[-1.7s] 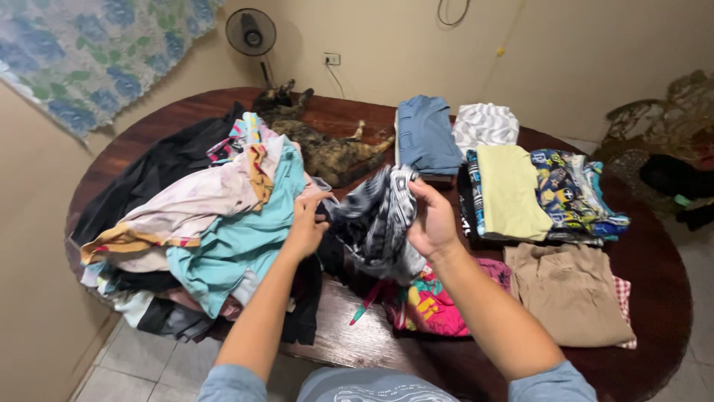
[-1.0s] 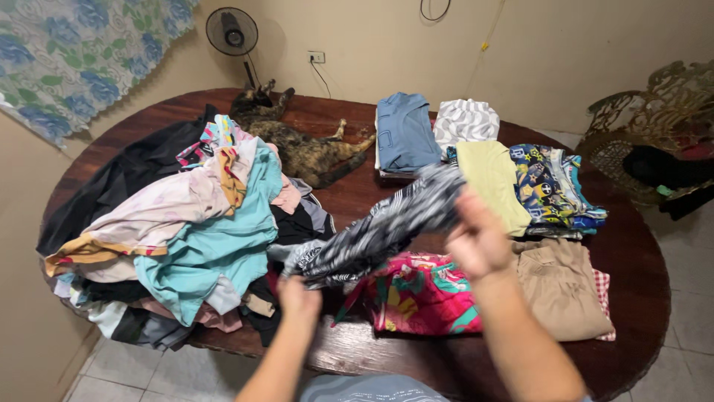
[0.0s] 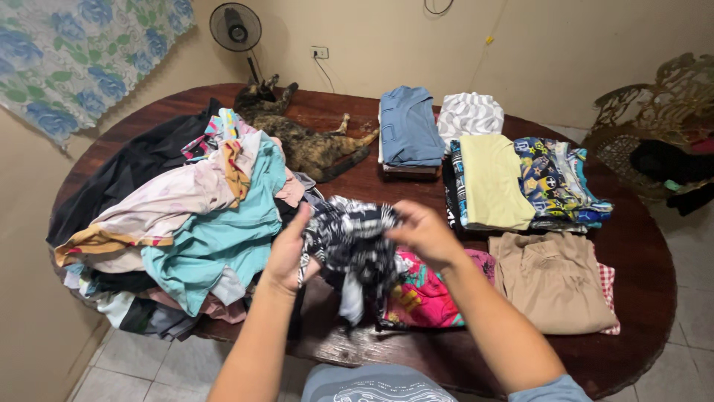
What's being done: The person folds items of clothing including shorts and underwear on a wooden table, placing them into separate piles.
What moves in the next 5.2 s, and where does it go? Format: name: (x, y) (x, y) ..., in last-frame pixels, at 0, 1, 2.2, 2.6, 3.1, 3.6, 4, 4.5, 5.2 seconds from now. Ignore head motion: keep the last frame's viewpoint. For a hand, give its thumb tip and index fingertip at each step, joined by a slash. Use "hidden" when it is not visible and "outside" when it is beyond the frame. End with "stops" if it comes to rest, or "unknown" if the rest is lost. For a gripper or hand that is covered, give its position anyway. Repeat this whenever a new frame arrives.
black and white elephant-print shorts: (351, 248) (333, 237) (327, 219) (337, 234) (343, 238) (337, 226) (345, 303) (373, 288) (333, 284)
left hand: (310, 208)/(335, 208) (349, 238)/(352, 240) (246, 203)/(229, 185) (243, 212)/(240, 204) (261, 228)/(249, 218) (250, 198)/(253, 178) (330, 225)/(335, 212) (354, 265)/(351, 253) (322, 244)/(309, 206)
right hand: (385, 243)/(376, 216) (358, 218)/(357, 213) (433, 182)/(413, 182) (448, 197)/(425, 191) (441, 192)/(446, 181) (460, 177)/(478, 169) (410, 267)/(412, 260) (379, 259)/(386, 246) (392, 236)/(385, 201)

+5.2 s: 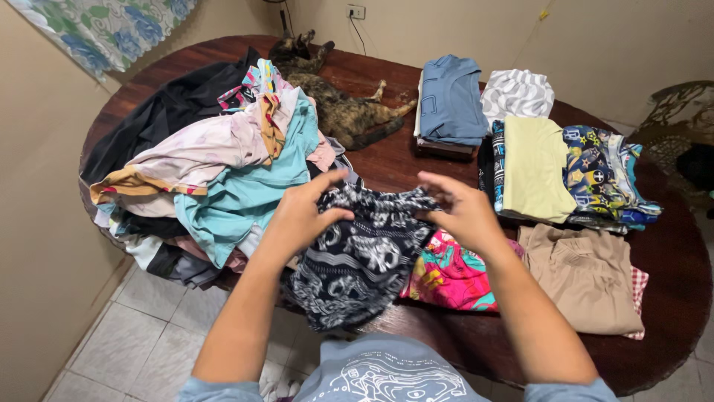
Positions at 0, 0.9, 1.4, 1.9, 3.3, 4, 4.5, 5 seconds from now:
black and white elephant-print shorts: (359, 257) (357, 273) (358, 264) (361, 265) (460, 271) (454, 262) stops
yellow cherry-print shorts with pale inside: (199, 151) (199, 151) (199, 151) (199, 151) (199, 151) (199, 151) (201, 162) (378, 250)
turquoise shirt: (243, 195) (243, 195) (243, 195) (243, 195) (243, 195) (243, 195) (262, 197) (308, 224)
left hand: (353, 215)/(343, 175) (337, 305)/(327, 293) (332, 273)/(312, 264) (340, 274)/(334, 256) (428, 286)/(421, 255) (296, 218)/(298, 200) (250, 158)/(250, 151) (342, 245)/(340, 234)
right hand: (422, 216)/(420, 178) (398, 314)/(394, 303) (401, 269)/(414, 247) (395, 286)/(383, 267) (468, 265)/(487, 240) (445, 294)/(455, 271) (377, 265)/(372, 253) (374, 218)/(365, 212)

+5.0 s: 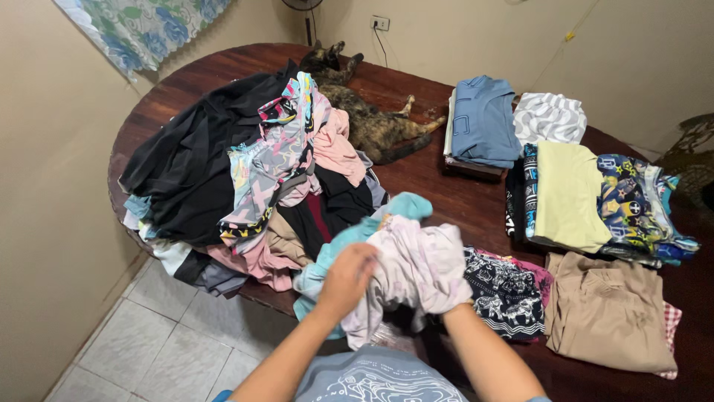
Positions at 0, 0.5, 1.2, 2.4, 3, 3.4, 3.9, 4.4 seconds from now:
yellow cherry-print shorts with pale inside: (411, 271) (416, 269) (392, 247) (504, 306) (464, 278) (438, 277) (420, 290) (414, 263)
turquoise shirt: (351, 246) (406, 295) stops
left hand: (379, 266)/(377, 255) (369, 225)/(382, 221) (410, 258)/(406, 253) (535, 392)/(570, 346) (411, 244)/(403, 233) (403, 257)/(417, 251) (358, 233)/(384, 225) (367, 227)/(369, 197)
right hand: (406, 238)/(397, 231) (447, 228)/(434, 222) (410, 277)/(412, 260) (448, 252)/(439, 242) (461, 266)/(454, 246) (440, 298)/(436, 260) (483, 287)/(450, 265) (511, 256)/(508, 244)

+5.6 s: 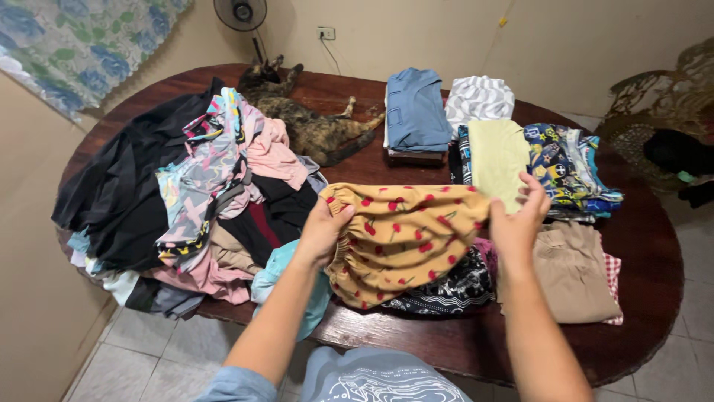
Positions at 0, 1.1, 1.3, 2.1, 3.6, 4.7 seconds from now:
yellow cherry-print shorts with pale inside: (402, 237) (425, 197) (431, 171) (384, 158) (383, 225) (394, 226)
left hand: (352, 208)/(349, 189) (346, 156)/(352, 149) (351, 153)/(366, 140) (329, 166)/(316, 162) (347, 193)/(366, 177) (351, 172)/(359, 156)
right hand: (498, 199)/(515, 180) (549, 160)/(535, 141) (533, 150)/(522, 124) (468, 155)/(473, 149) (416, 224)/(423, 206) (451, 182)/(443, 180)

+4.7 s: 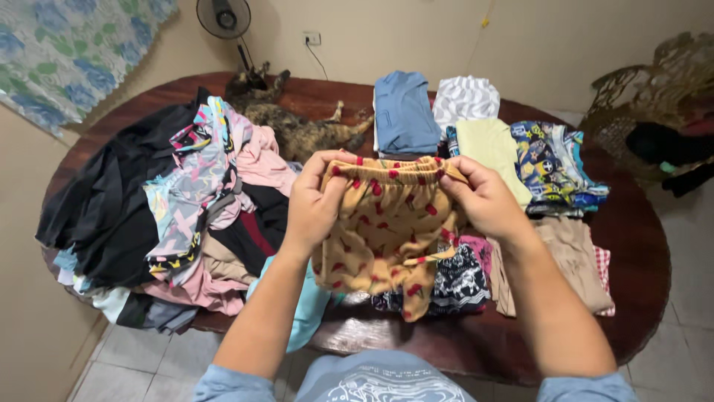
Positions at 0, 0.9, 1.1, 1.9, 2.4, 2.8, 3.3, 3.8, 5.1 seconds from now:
yellow cherry-print shorts with pale inside: (388, 226) (390, 257) (382, 243) (369, 232) (387, 224) (335, 233) (377, 247) (387, 251) (377, 251)
left hand: (342, 174)/(350, 157) (418, 206)/(406, 205) (409, 193)/(398, 194) (331, 163)/(334, 170) (313, 172)/(311, 177) (337, 178)/(334, 180) (371, 189)/(372, 191) (364, 217)/(360, 200) (366, 242)/(388, 198)
right hand: (442, 179)/(435, 177) (439, 214)/(433, 192) (444, 220)/(446, 214) (431, 236)/(408, 230) (485, 220)/(460, 199) (455, 221)/(473, 194) (359, 273)/(380, 205) (439, 212)/(425, 194) (410, 219)/(403, 190)

